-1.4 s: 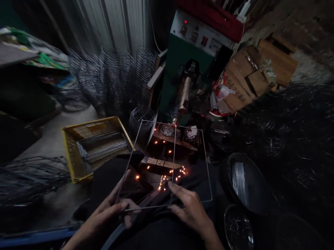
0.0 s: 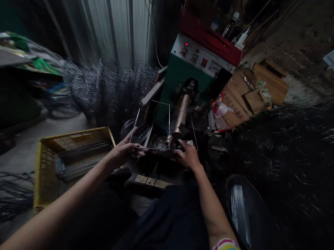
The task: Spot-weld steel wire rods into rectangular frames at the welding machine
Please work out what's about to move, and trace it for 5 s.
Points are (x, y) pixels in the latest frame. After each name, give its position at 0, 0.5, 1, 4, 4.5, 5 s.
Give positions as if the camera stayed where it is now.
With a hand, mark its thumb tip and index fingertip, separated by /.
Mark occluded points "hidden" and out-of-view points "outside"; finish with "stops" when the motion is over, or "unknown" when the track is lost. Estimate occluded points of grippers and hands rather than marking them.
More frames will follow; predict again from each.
rectangular wire frame: (165, 127) (165, 126) (164, 127) (154, 169) (152, 175) (154, 173)
left hand: (138, 147)/(138, 131) (140, 145)/(136, 130) (139, 148)/(137, 132) (138, 188)/(141, 190) (142, 188)/(141, 192) (142, 185)/(140, 192)
right hand: (175, 151)/(178, 139) (176, 148)/(179, 138) (196, 141)/(195, 144) unknown

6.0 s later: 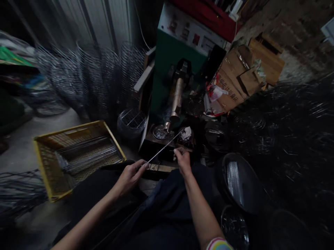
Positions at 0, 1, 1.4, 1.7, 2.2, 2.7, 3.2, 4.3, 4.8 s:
rectangular wire frame: (163, 149) (163, 141) (164, 138) (162, 139) (162, 137) (169, 132) (171, 131) (12, 156) hidden
left hand: (148, 165)/(148, 170) (153, 156)/(152, 162) (153, 153)/(152, 158) (153, 151)/(151, 157) (153, 149)/(151, 155) (158, 141)/(156, 147) (158, 140)/(158, 144) (19, 173)/(27, 170) (61, 225)/(57, 228)
right hand: (176, 149)/(175, 152) (169, 142)/(170, 145) (169, 139)/(171, 142) (169, 137)/(170, 140) (168, 136)/(170, 139) (174, 134)/(177, 138) (175, 134)/(178, 139) (137, 205)/(139, 204) (141, 203)/(139, 201)

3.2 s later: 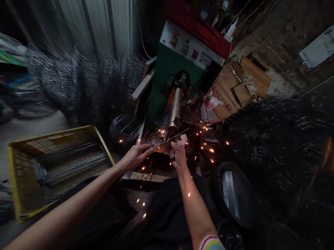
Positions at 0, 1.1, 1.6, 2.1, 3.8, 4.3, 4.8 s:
rectangular wire frame: (168, 141) outside hidden hidden hidden hidden hidden
left hand: (154, 150)/(153, 155) outside outside unknown
right hand: (172, 144)/(174, 150) (124, 226)/(127, 225) (129, 223)/(127, 220) (121, 247)/(123, 240) (202, 186)/(203, 177) (225, 194)/(227, 201) unknown

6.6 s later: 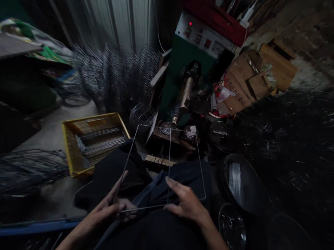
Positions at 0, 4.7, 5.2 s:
rectangular wire frame: (163, 168) (166, 148) (166, 149)
left hand: (126, 201)/(127, 177) (114, 190)/(137, 173) (120, 204)/(131, 178)

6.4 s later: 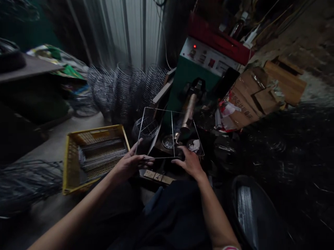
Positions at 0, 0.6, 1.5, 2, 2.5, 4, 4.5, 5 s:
rectangular wire frame: (168, 134) (171, 128) (170, 124) (171, 135) (166, 185) hidden hidden (174, 160)
straight steel rod: (173, 134) (175, 127) (175, 132) (176, 135) (172, 186) hidden hidden hidden
left hand: (146, 158)/(142, 141) (151, 151)/(146, 134) (150, 143)/(148, 130) (145, 160)/(143, 143) (119, 231)/(122, 197) unknown
right hand: (175, 159)/(178, 146) (172, 132)/(177, 132) unknown

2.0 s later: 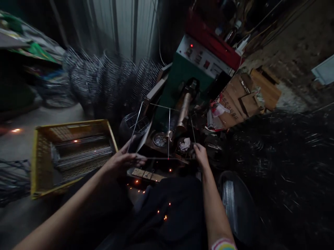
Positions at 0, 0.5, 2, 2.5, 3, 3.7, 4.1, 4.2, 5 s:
rectangular wire frame: (165, 133) (158, 183) hidden hidden (166, 158) (163, 155) (162, 150) (162, 150) (164, 146)
straight steel rod: (169, 133) (164, 183) hidden hidden hidden hidden hidden hidden hidden
left hand: (137, 158)/(134, 140) (110, 231)/(110, 198) unknown

